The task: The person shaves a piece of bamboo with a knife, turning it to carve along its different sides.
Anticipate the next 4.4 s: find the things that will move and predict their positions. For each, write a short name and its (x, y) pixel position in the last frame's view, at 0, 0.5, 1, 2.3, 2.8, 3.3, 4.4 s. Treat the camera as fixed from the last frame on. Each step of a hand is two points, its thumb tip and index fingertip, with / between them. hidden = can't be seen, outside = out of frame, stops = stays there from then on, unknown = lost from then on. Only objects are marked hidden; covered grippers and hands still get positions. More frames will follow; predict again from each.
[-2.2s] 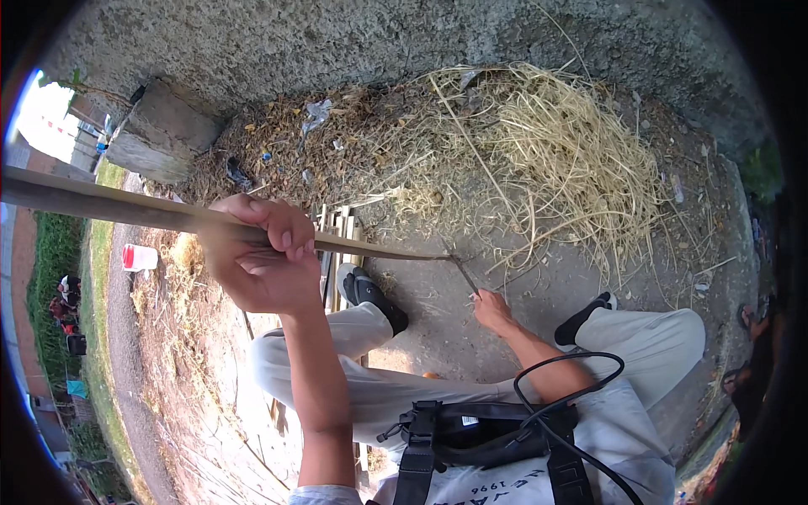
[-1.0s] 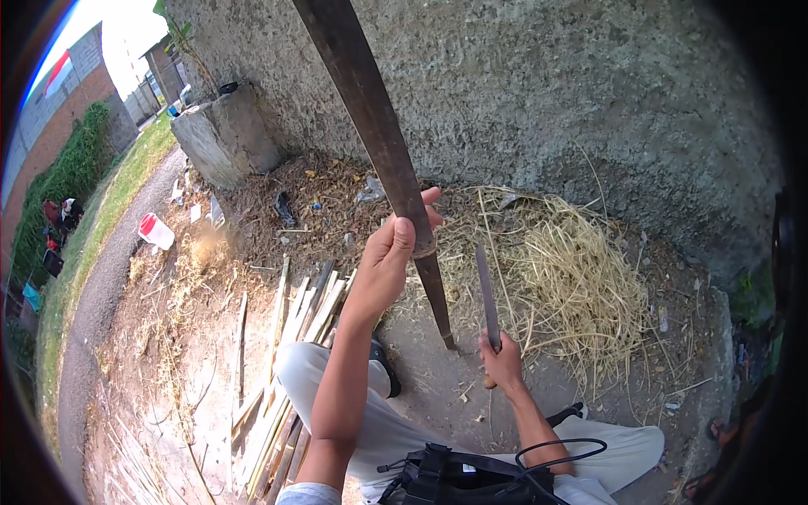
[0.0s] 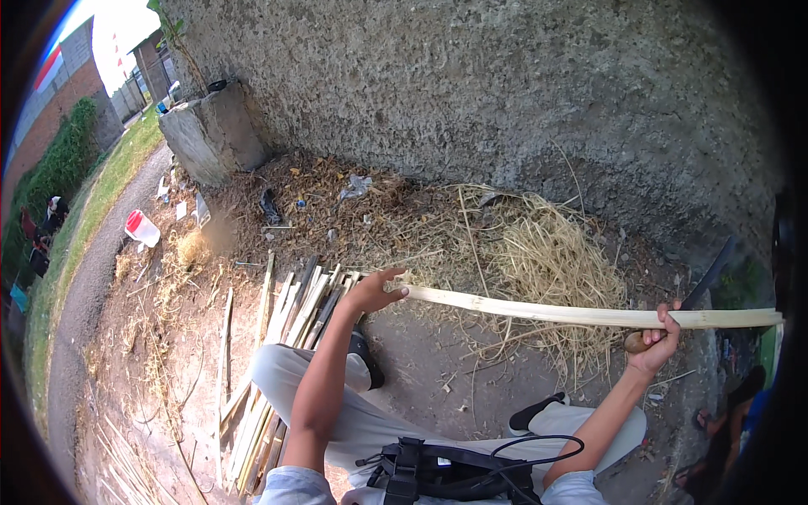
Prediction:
long split bamboo strip: (606, 318) (603, 321) (601, 325) (507, 280) (376, 274) (430, 225) (499, 195)
long knife with wooden handle: (696, 294) (704, 322) (706, 325) (596, 288) (483, 305) (464, 371) (506, 284)
left hand: (409, 293)/(404, 269) (407, 248)/(408, 245) (392, 254)/(393, 261) (418, 248)/(420, 228) (295, 186)/(299, 218) (438, 15)/(416, 72) (549, 85)/(523, 102)
right hand: (669, 315)/(676, 304) (682, 343)/(688, 333) (685, 346)/(690, 336) (588, 304)/(585, 299) (497, 310)/(484, 320) (465, 392)/(469, 396) (512, 322)/(503, 331)

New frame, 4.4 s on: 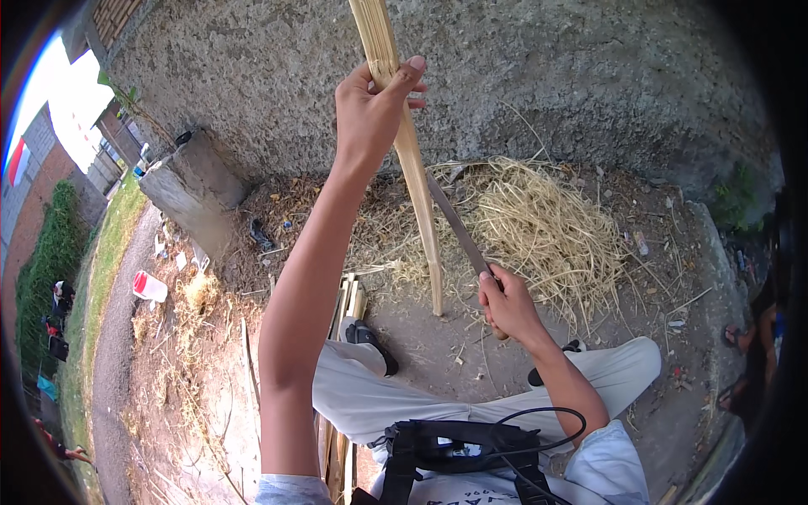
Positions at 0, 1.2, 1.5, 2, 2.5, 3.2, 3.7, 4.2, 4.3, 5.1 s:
long split bamboo strip: (412, 164) (395, 173) (391, 184) (389, 186) (392, 186) (404, 198) (402, 199) (391, 198) (389, 196) (349, 196)
long knife with wooden handle: (467, 244) (482, 152) (423, 210) (423, 209) (414, 204) (431, 227) (440, 248) (427, 239) (429, 232) (403, 247)
left hand: (420, 57)/(413, 79) (358, 49)/(379, 87) (351, 55)/(375, 102) (349, 57)/(372, 104) (345, 58)/(366, 95) (386, 40)/(399, 83) (381, 42)/(396, 87) (345, 47)/(364, 87) (329, 53)/(353, 89) (277, 82)/(297, 102)
right hand: (482, 277)/(477, 288) (465, 194)/(442, 206) (438, 237)/(429, 258) (433, 232)/(427, 255) (420, 228)/(417, 248) (434, 234)/(433, 257) (444, 259)/(441, 277) (445, 277)/(440, 291) (437, 278)/(431, 292) (418, 271)/(418, 288)

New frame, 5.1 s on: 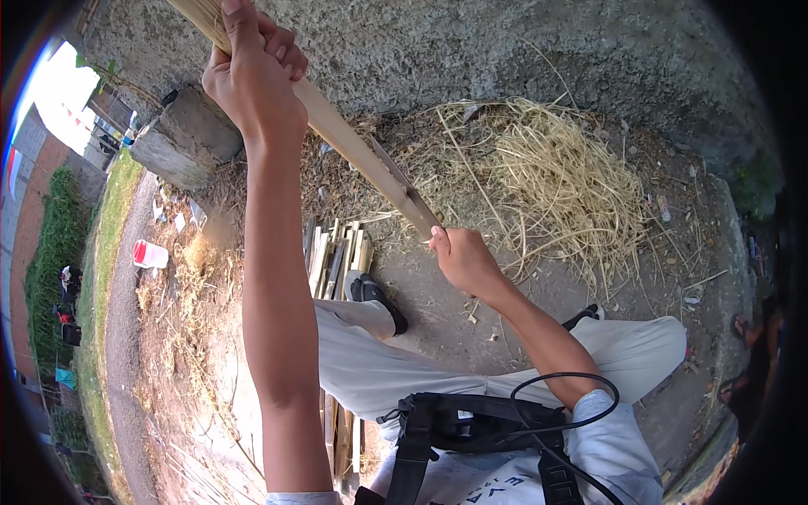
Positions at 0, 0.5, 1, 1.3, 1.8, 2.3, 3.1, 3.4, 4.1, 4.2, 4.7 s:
long split bamboo strip: (341, 136) (352, 144) (393, 141) (382, 139) (362, 141) (391, 132) (397, 127) (378, 119) (365, 149) (359, 147) (355, 149)
long knife with wooden handle: (414, 197) (430, 202) (427, 178) (423, 181) (429, 213) (459, 248) (449, 217) (443, 229) (460, 279) (459, 267) (450, 254)
left hand: outside/(263, 21) outside/(273, 23) outside outside/(310, 4) outside/(280, 10) outside outside outside/(315, 8) (181, 27)/(268, 49) (176, 34)/(263, 55) (163, 45)/(254, 63)
right hand: (432, 226)/(431, 245) (451, 238)/(453, 256) (437, 223)/(439, 242) (437, 229)/(438, 246) (438, 244)/(439, 261) (463, 263)/(464, 282) (454, 256)/(458, 270) (451, 266)/(449, 269) (460, 289)/(462, 302) (465, 287)/(468, 300) (454, 279)/(458, 293)

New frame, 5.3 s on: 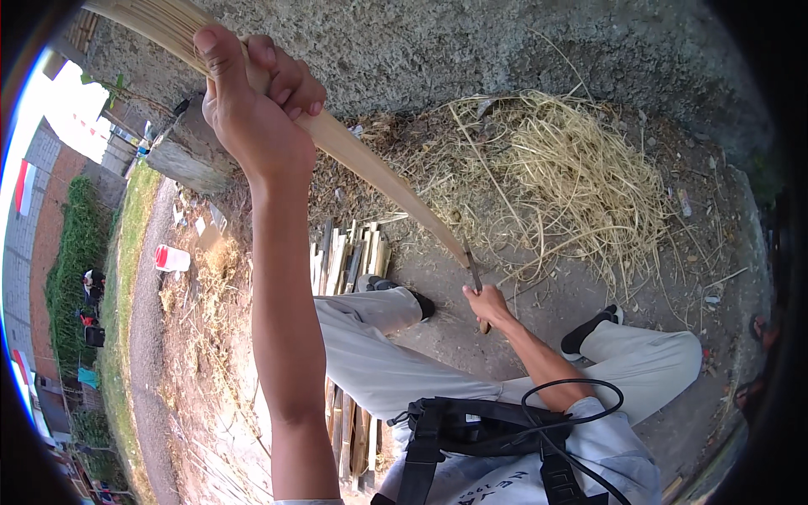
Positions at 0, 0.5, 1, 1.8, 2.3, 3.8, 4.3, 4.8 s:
long split bamboo strip: (347, 149) (402, 150) (389, 147) (393, 164) (364, 150) (342, 191) (336, 192) (349, 183)
long knife with wooden handle: (473, 270) (455, 234) (435, 216) (442, 224) (432, 203) (401, 219) (401, 217) (418, 221)
left hand: (189, 39)/(272, 62) outside/(347, 22) outside/(324, 45) outside/(326, 65) (268, 23)/(281, 91) (251, 80)/(229, 127) (251, 82)/(234, 133) (274, 65)/(246, 121)
right hand: (462, 287)/(473, 296) (460, 269)/(463, 287) (451, 271)/(450, 278) (455, 269)/(457, 281) (456, 254)/(456, 261) (432, 278)/(433, 283) (433, 273)/(435, 279) (439, 271)/(440, 277)

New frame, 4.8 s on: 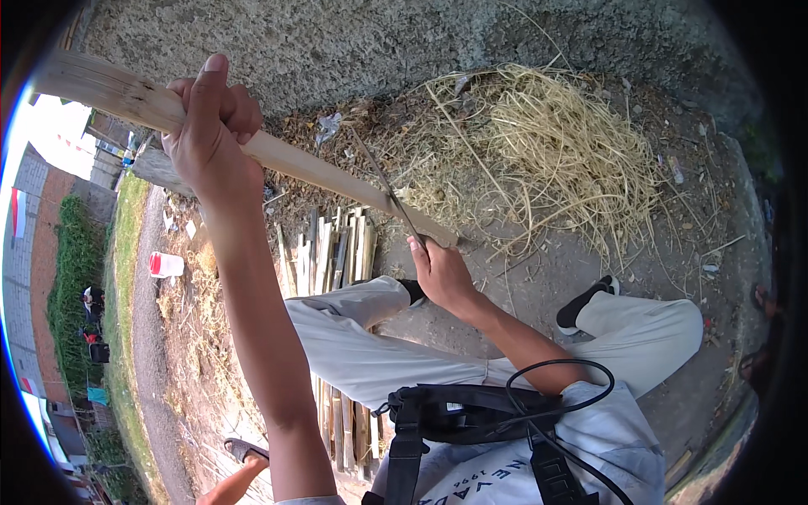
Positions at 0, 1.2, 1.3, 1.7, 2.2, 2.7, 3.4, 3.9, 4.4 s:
long split bamboo strip: (300, 164) (307, 157) (305, 157) (303, 159) (307, 157) (313, 152) (303, 158) (294, 165) (292, 165)
long knife with wooden handle: (395, 201) (458, 255) (452, 244) (461, 258) (466, 261) (471, 262) (453, 241) (451, 241) (470, 268)
left hand: (218, 61)/(197, 117) (229, 46)/(208, 94) (229, 44)/(209, 91) (224, 51)/(213, 89) (232, 43)/(217, 84) (238, 37)/(228, 71) (224, 56)/(205, 96) (213, 66)/(205, 103) (217, 64)/(206, 109)
right hand: (420, 250)/(423, 256) (457, 278)/(460, 287) (458, 270)/(461, 278) (460, 275)/(464, 282) (463, 280)/(469, 287) (468, 285)/(472, 295) (462, 273)/(466, 279) (464, 280)/(466, 290) (470, 291)/(472, 301)

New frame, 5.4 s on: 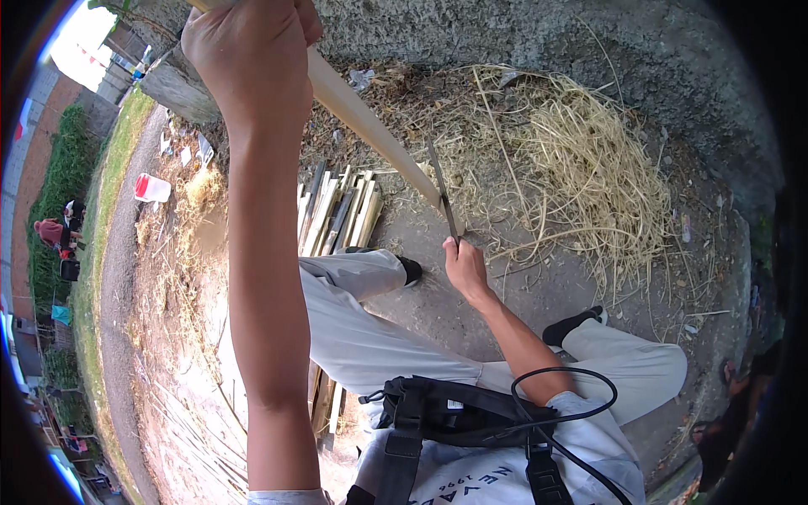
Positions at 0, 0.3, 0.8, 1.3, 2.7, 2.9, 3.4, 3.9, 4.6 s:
long split bamboo strip: (347, 107) (345, 110) (339, 113) (329, 115) (369, 111) (380, 113) (360, 115) (375, 109) (378, 112)
long knife with wooden handle: (447, 206) (470, 246) (465, 236) (467, 234) (449, 206) (444, 204) (425, 191) (426, 189) (456, 221)
left hand: outside outside/(266, 1) outside outside/(243, 19) outside outside outside outside outside
right hand: (451, 243)/(453, 254) (468, 267)/(466, 285) (465, 264)/(463, 277) (467, 259)/(466, 276) (444, 243)/(446, 248) (439, 241)/(440, 244) (431, 242)/(435, 247) (432, 244)/(436, 246) (451, 253)/(452, 257)

